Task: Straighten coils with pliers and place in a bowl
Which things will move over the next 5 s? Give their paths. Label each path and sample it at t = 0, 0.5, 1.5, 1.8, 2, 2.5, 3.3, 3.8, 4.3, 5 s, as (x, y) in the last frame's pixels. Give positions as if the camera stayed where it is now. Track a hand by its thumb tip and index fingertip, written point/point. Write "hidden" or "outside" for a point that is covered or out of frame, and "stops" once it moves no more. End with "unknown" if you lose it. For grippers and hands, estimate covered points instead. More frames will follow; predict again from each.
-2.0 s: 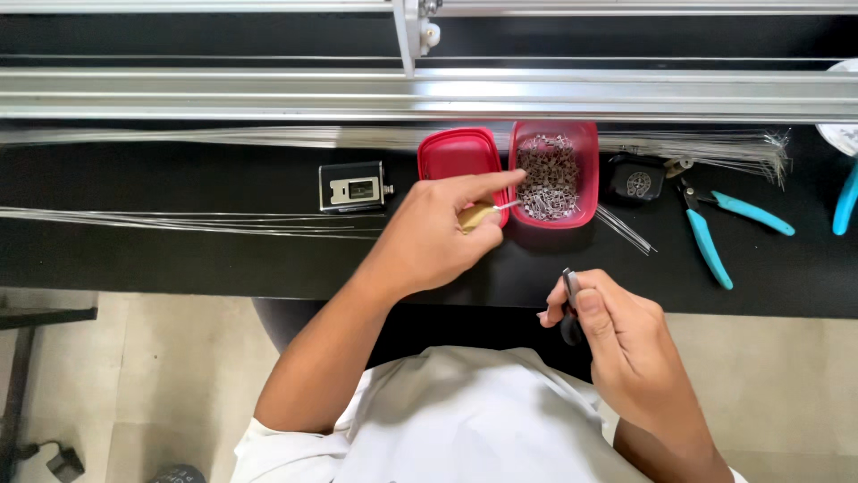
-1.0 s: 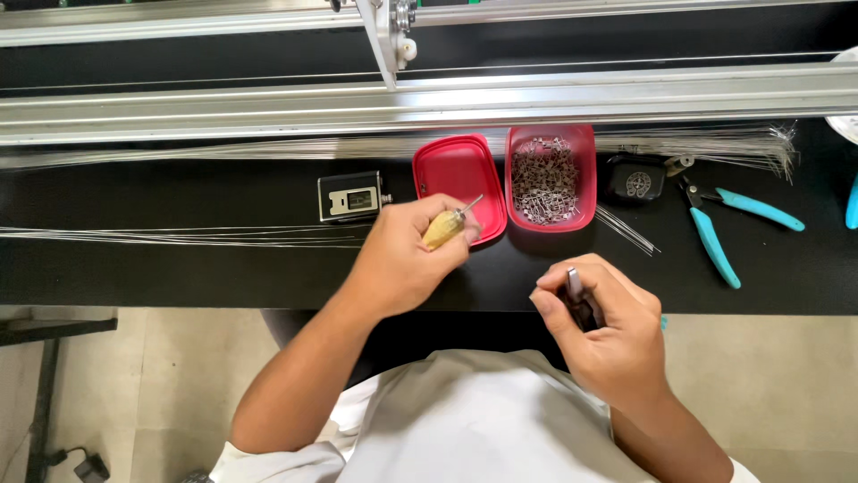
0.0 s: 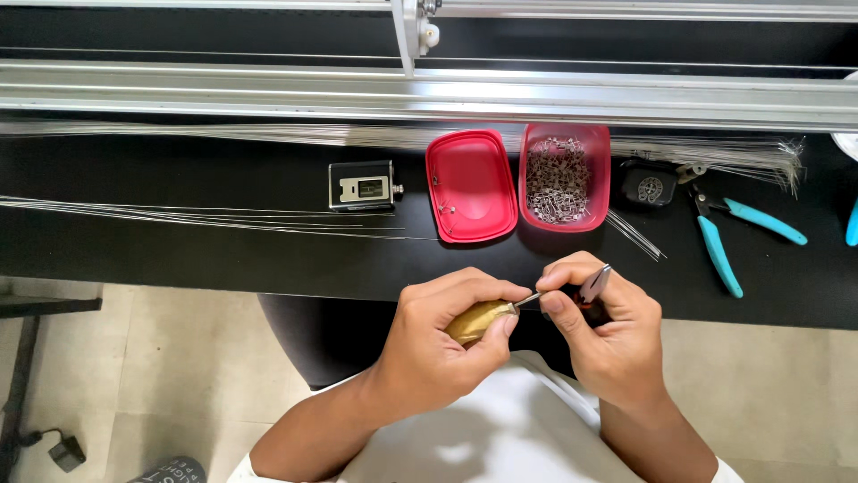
yellow-handled rod tool: (485, 318) (469, 307) (474, 309) (471, 309) (465, 304) (471, 308) (472, 311) (472, 314) (475, 317) (478, 328)
dark-handled flat-nose pliers: (590, 293) (548, 309) (519, 306) (519, 306) (516, 303) (517, 305) (527, 311) (538, 316) (558, 319) (543, 325)
small wire coil: (535, 297) (498, 288) (507, 288) (504, 289) (500, 284) (505, 290) (508, 295) (515, 293) (513, 299) (521, 307)
left hand: (511, 317)/(523, 295) (491, 302)/(503, 284) (490, 304)/(503, 289) (493, 306)/(502, 287) (488, 301)/(500, 283) (490, 305)/(506, 294) (496, 313)/(506, 289) (498, 314)/(509, 291) (502, 317)/(512, 295) (507, 324)/(511, 300)
right hand: (548, 294)/(545, 290) (541, 318)/(526, 293) (527, 315)/(512, 308) (527, 313)/(511, 309) (524, 314)/(506, 301) (525, 316)/(514, 319) (536, 314)/(516, 324) (549, 328)/(523, 316) (567, 324)/(540, 328) (545, 334)/(533, 326)

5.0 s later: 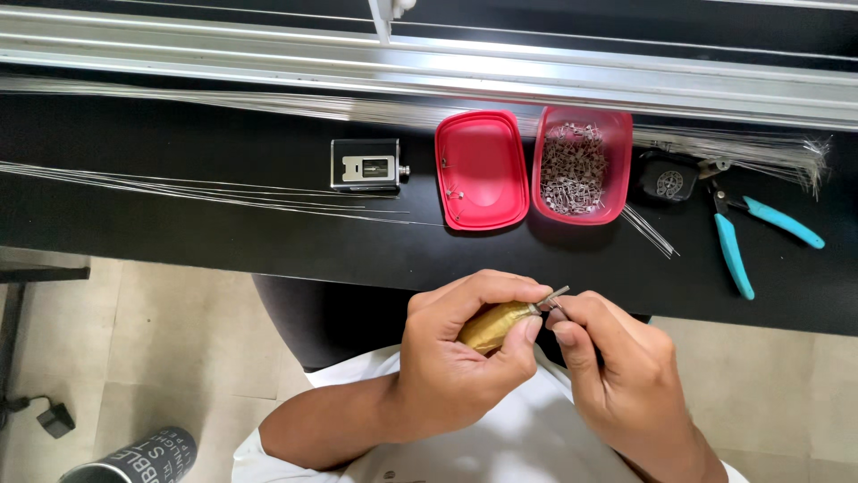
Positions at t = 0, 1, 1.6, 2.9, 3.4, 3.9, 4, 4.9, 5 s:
yellow-handled rod tool: (501, 322) (433, 195) (451, 188) (495, 310) (485, 297) (492, 298) (512, 290) (488, 290) (489, 293)
dark-handled flat-nose pliers: (563, 321) (618, 298) (596, 290) (626, 296) (551, 291) (541, 292) (542, 292) (530, 288) (533, 288)
small wire coil: (449, 193) hidden hidden (560, 287) (522, 282) (532, 279) (530, 278) (520, 273) (524, 275)
left hand: (532, 319)/(539, 295) (444, 200)/(446, 186) (484, 190)/(484, 184) (525, 309)/(548, 287) (510, 292)/(528, 277) (508, 295)/(526, 276) (513, 295)/(531, 270) (507, 289)/(522, 276) (513, 293)/(524, 273)
right hand: (568, 331)/(551, 320) (596, 320)/(586, 278) (573, 309)/(563, 280) (573, 285)/(561, 282) (551, 308)/(535, 279) (552, 306)/(533, 282) (555, 302)/(533, 299) (538, 298)/(528, 293) (544, 295)/(528, 300)

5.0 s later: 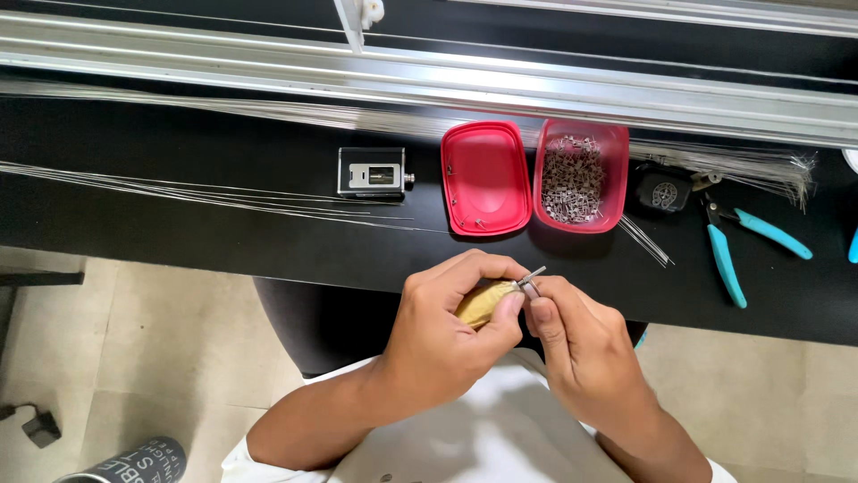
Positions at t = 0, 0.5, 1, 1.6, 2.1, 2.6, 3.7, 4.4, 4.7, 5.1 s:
yellow-handled rod tool: (489, 299) (487, 302) (491, 282) (441, 199) (453, 198) (485, 259) (484, 302) (476, 286) (483, 294) (487, 294)
dark-handled flat-nose pliers: (532, 295) (539, 298) (564, 279) (610, 299) (582, 297) (586, 325) (548, 299) (546, 297) (527, 292) (527, 293)
small wire coil: (523, 282) (523, 285) (523, 263) hidden hidden hidden hidden hidden hidden hidden
small wire coil: (454, 200) (454, 200) (454, 200) hidden hidden (524, 292) (524, 284) (511, 268) (517, 275) (521, 278)
left hand: (512, 299)/(523, 280) (509, 304)/(522, 285) (514, 282)/(522, 262) (450, 214)/(459, 178) (448, 209)/(444, 209) (526, 272)/(521, 286) (511, 296)/(523, 278) (499, 283)/(509, 268) (503, 289)/(515, 276) (508, 292)/(519, 277)
right hand: (542, 302)/(526, 307) (546, 305)/(522, 312) (572, 287)/(554, 302) (590, 311)/(588, 315) (568, 311)/(567, 315) (532, 287)/(538, 286) (544, 318)/(529, 280) (553, 310)/(528, 291) (539, 309)/(517, 284) (539, 305)/(520, 303)

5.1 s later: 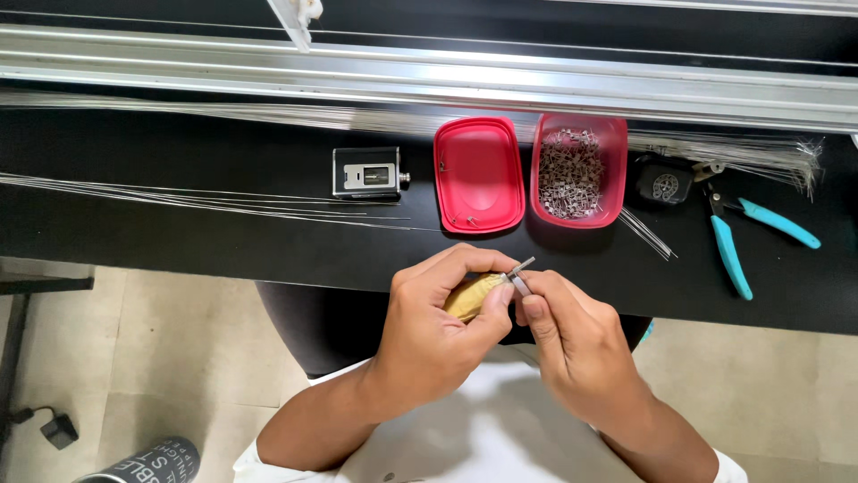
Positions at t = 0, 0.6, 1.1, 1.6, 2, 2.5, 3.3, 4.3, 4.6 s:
yellow-handled rod tool: (480, 291) (485, 295) (503, 250) (451, 217) (459, 209) (490, 261) (502, 310) (503, 300) (493, 306)
dark-handled flat-nose pliers: (523, 288) (531, 292) (602, 279) (589, 285) (589, 286) (592, 321) (605, 281) (543, 294) (548, 302)
small wire coil: (513, 274) (517, 277) (532, 242) hidden hidden hidden hidden hidden hidden
small wire coil: (453, 219) (453, 219) hidden hidden hidden (546, 278) (549, 289) (528, 282) (530, 284)
left hand: (501, 289)/(512, 273) (504, 294)/(515, 273) (521, 257)/(531, 240) (444, 229)/(429, 233) (456, 224)/(445, 223) (531, 272)/(523, 281) (528, 307)/(545, 279) (510, 296)/(527, 277) (516, 298)/(534, 283)
right hand: (534, 300)/(516, 299) (541, 301)/(516, 301) (618, 277)/(579, 281) (601, 292)/(569, 295) (586, 294)/(567, 292) (554, 285)/(553, 283) (558, 289)/(560, 274) (554, 306)/(531, 308) (557, 313)/(531, 302)

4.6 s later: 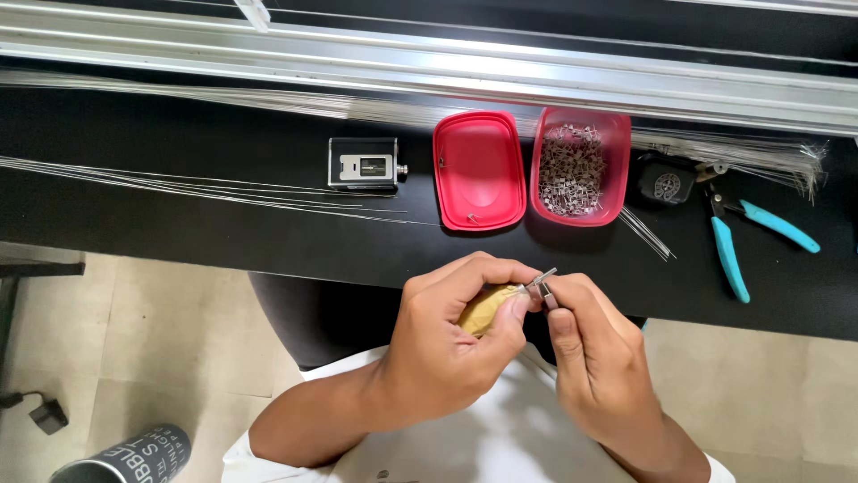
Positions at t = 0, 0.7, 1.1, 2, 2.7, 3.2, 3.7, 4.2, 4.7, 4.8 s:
yellow-handled rod tool: (495, 305) (502, 306) (495, 298) (500, 266) (466, 222) (494, 277) (503, 302) (492, 282) (489, 281) (496, 288)
dark-handled flat-nose pliers: (550, 301) (543, 299) (545, 295) (615, 292) (603, 296) (581, 329) (621, 289) (587, 276) (543, 267) (540, 269)
small wire coil: (534, 283) (538, 286) (532, 283) (540, 256) hidden hidden hidden hidden hidden hidden
small wire coil: (471, 217) (471, 217) (471, 217) (471, 217) (503, 259) (532, 296) (562, 274) (538, 258) (529, 259) (528, 262)
left hand: (518, 296)/(537, 282) (522, 302)/(534, 280) (518, 298)/(531, 278) (530, 266)/(540, 255) (456, 220)/(449, 224) (531, 296)/(528, 304) (532, 301)/(559, 272) (513, 281)/(532, 258) (511, 278)/(525, 261) (497, 274)/(523, 268)
right hand: (559, 312)/(532, 301) (551, 310)/(537, 321) (553, 303)/(529, 309) (631, 294)/(589, 296) (614, 303)/(578, 305) (540, 294)/(546, 293) (568, 279)/(573, 276) (561, 305)/(568, 246) (552, 282)/(529, 270) (549, 283)/(528, 287)

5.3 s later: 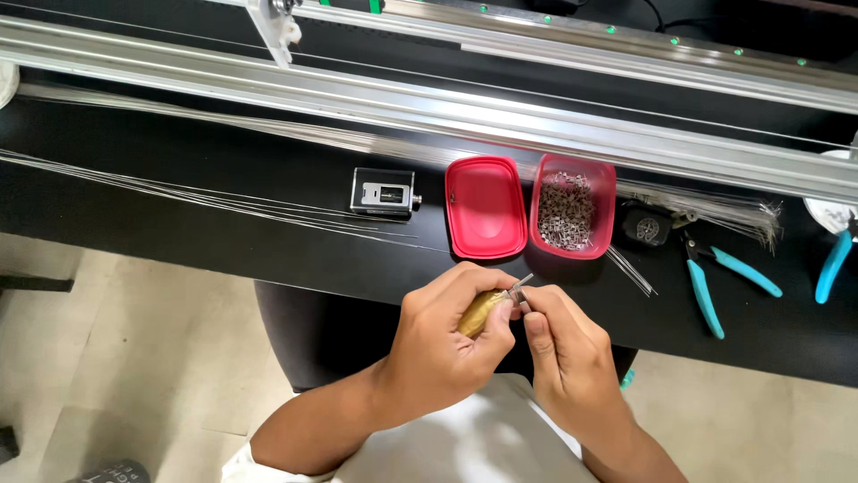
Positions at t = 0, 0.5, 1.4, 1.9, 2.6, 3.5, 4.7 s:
yellow-handled rod tool: (485, 309) (484, 313) (486, 302) (494, 219) (444, 199) (496, 317) (498, 320)
dark-handled flat-nose pliers: (524, 307) (522, 308) (560, 302) (579, 324) (574, 312) (590, 293) (537, 314)
small wire coil: (452, 199) (452, 199) (452, 199) (462, 197) (478, 194) (553, 298) (531, 300)
left hand: (503, 302)/(513, 289) (505, 311)/(514, 292) (507, 306)/(520, 290) (499, 228)/(516, 173) (467, 191)/(471, 195) (524, 318)/(539, 298) (510, 315)/(523, 296)
right hand: (532, 317)/(511, 304) (531, 317)/(518, 331) (561, 311)/(541, 317) (578, 355)/(548, 304) (560, 327)/(545, 307) (558, 301)/(552, 294) (546, 329)/(521, 319)

